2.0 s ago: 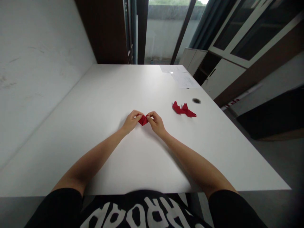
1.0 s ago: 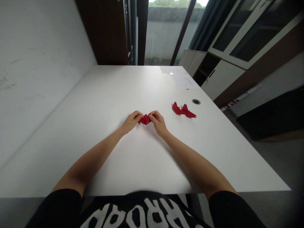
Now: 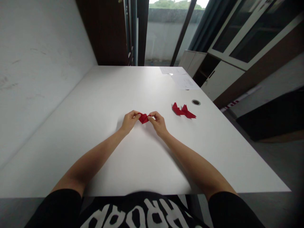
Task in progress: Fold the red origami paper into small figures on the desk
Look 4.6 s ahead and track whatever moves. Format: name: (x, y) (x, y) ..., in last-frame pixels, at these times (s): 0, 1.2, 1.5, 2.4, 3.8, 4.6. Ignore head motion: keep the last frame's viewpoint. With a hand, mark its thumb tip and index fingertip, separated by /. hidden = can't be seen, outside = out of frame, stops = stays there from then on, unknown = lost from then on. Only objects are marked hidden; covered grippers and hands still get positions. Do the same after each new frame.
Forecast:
red origami paper figure: (143, 118) (142, 117) (141, 116) (139, 114) (140, 116) (137, 119)
left hand: (141, 115)/(141, 115) (140, 112)/(138, 114) (138, 111)/(137, 112) (135, 107)/(135, 110) (137, 112)/(136, 111) (137, 115)/(135, 113)
right hand: (149, 117)/(150, 117) (147, 118)/(147, 116) (148, 117)/(148, 117) (145, 121)/(143, 119) (142, 122)/(143, 114) (141, 124)/(142, 123)

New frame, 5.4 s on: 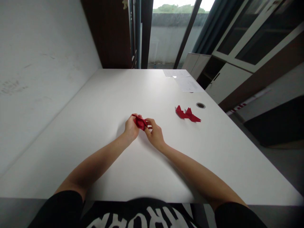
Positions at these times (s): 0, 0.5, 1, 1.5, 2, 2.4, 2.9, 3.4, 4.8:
red origami paper figure: (141, 123) (141, 122) (143, 120) (141, 122) (140, 121) (139, 123) (139, 124) (146, 120) (146, 120)
left hand: (137, 117)/(136, 116) (138, 116)/(139, 116) (140, 116)/(142, 116) (138, 116)/(140, 115) (137, 115)/(139, 116) (135, 114)/(137, 117) (133, 112)/(137, 117) (142, 118)/(143, 113) (141, 121)/(146, 115)
right hand: (145, 127)/(144, 121) (143, 127)/(144, 118) (146, 124)/(147, 114) (143, 126)/(143, 116) (145, 126)/(142, 116) (145, 124)/(144, 124) (143, 124)/(144, 128) (148, 123)/(148, 123) (153, 121)/(150, 117)

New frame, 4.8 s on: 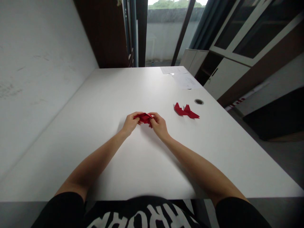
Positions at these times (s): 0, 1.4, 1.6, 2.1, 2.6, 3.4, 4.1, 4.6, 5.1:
left hand: (140, 120)/(144, 114) (143, 118)/(147, 116) (141, 120)/(145, 119) (140, 121)/(145, 119) (144, 118)/(147, 114) (140, 116)/(141, 114) (141, 120)/(140, 118) stops
right hand: (151, 119)/(148, 115) (151, 120)/(149, 121) (150, 121)/(148, 120) (150, 119)/(149, 117) (151, 118)/(153, 117) (148, 122)/(147, 121) (149, 121)/(150, 119) (149, 119)/(154, 121) (150, 117)/(153, 118)

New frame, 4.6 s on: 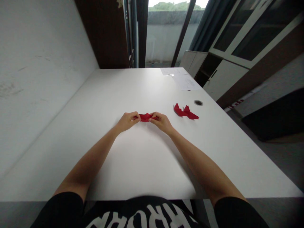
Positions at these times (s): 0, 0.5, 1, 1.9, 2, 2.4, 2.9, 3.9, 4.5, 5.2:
left hand: (140, 120)/(139, 120) (141, 119)/(138, 119) (142, 116)/(139, 116) (146, 116)/(143, 120) (146, 117)/(143, 120) (144, 116)/(139, 119) (145, 117)/(139, 121) (144, 117)/(143, 111) (140, 111)/(142, 110) (144, 114)/(146, 113)
right hand: (149, 120)/(153, 121) (150, 118)/(152, 119) (149, 116)/(151, 118) (151, 118)/(154, 109) (151, 118)/(152, 110) (152, 114)/(151, 112) (155, 111)/(153, 115) (156, 110)/(154, 112) (151, 118)/(151, 115) (150, 114)/(149, 116)

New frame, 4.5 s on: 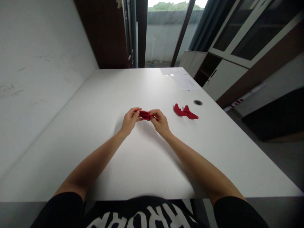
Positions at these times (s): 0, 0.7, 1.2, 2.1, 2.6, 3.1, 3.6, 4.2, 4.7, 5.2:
red origami paper figure: (145, 115) (147, 120) (147, 121) (145, 122) (147, 125) (147, 126) (147, 127) (148, 122) stops
left hand: (140, 111)/(141, 110) (143, 114)/(146, 113) (145, 115)/(146, 111) (143, 116)/(145, 111) (146, 119)/(149, 114) (146, 117)/(148, 121) (145, 117)/(149, 119) (145, 115)/(145, 120) stops
right hand: (150, 118)/(150, 115) (150, 114)/(148, 116) (150, 115)/(149, 116) (147, 120)/(144, 119) (149, 118)/(145, 119) (146, 121)/(146, 116) (148, 118)/(148, 122) (151, 113)/(152, 118) stops

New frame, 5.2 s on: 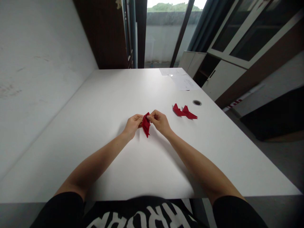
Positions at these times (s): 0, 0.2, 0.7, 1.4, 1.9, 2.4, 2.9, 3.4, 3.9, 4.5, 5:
red origami paper figure: (146, 124) (146, 124) (146, 123) (146, 127) (148, 127) (144, 119) (140, 114) (143, 115) stops
left hand: (145, 115)/(145, 119) (145, 116)/(145, 119) (144, 114)/(144, 118) (146, 117)/(146, 118) (147, 118)/(147, 121) (139, 112)/(139, 115) (133, 109)/(133, 114) (140, 115)/(140, 110) (143, 115)/(140, 112) (144, 116)/(142, 113) (144, 116)/(142, 114)
right hand: (148, 116)/(152, 119) (148, 116)/(152, 119) (148, 116)/(151, 118) (147, 117)/(151, 119) (147, 117)/(151, 119) (149, 114)/(150, 117) (146, 118)/(145, 119) (148, 116)/(149, 118) (150, 112)/(152, 115) (150, 113)/(154, 115) (148, 115)/(148, 117)

